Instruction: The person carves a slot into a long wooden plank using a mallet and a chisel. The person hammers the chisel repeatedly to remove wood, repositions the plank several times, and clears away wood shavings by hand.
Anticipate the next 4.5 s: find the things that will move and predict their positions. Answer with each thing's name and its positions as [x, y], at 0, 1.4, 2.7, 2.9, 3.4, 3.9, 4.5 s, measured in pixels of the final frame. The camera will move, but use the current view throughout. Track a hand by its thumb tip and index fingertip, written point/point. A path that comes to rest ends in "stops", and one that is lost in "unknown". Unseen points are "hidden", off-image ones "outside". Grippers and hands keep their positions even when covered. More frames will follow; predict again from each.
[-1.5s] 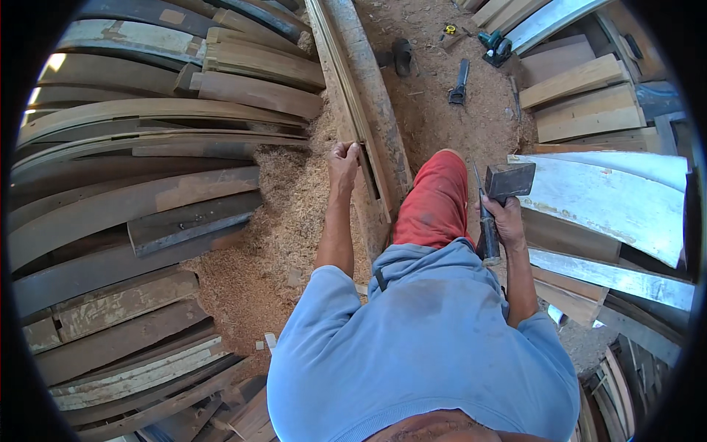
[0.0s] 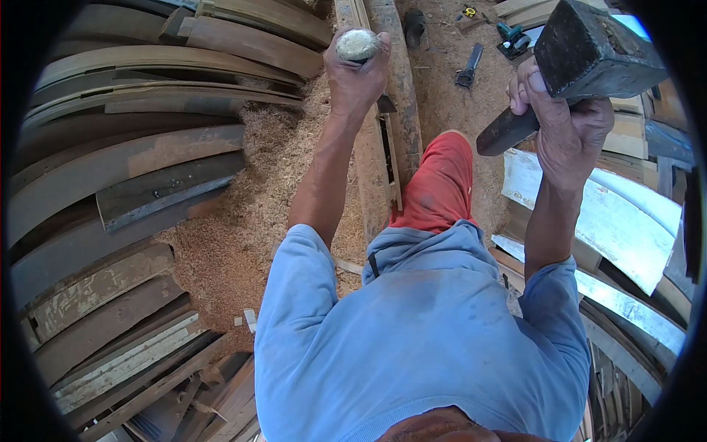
dark block-headed mallet: [574, 72] [399, 38] [414, 178] stops
chisel with pale worn handle end: [359, 51] [366, 88] [359, 82] [366, 107] [377, 62] [367, 52] [366, 49]
left hand: [387, 37]/[375, 40] [397, 71]/[383, 56] [390, 86]/[374, 78] [397, 101]/[382, 102] [410, 59]/[387, 51] [396, 45]/[379, 44] [389, 37]/[373, 33]
right hand: [534, 79]/[533, 75] [423, 62]/[440, 47] [372, 162]/[369, 144] [381, 171]/[382, 160] [391, 127]/[391, 115] [380, 118]/[388, 115] [387, 113]/[393, 102]

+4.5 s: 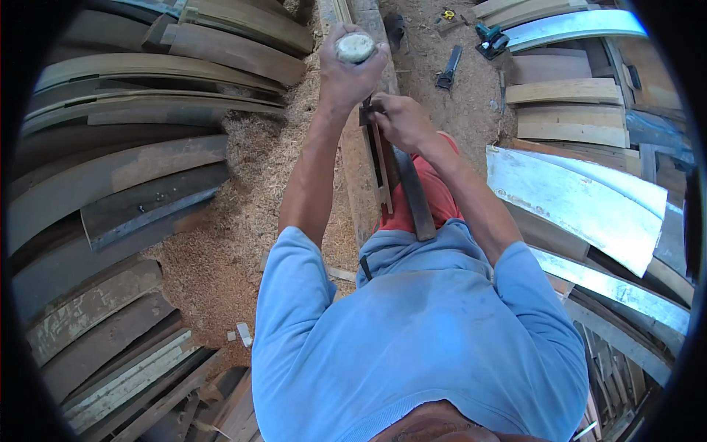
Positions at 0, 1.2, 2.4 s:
dark block-headed mallet: [408, 177] [574, 95] [398, 33]
chisel with pale worn handle end: [356, 52] [342, 55] [348, 78]
left hand: [381, 39]/[365, 36] [373, 36]/[360, 43] [379, 67]/[358, 55]
right hand: [376, 116]/[381, 105] [517, 90]/[516, 90] [415, 57]/[435, 41]

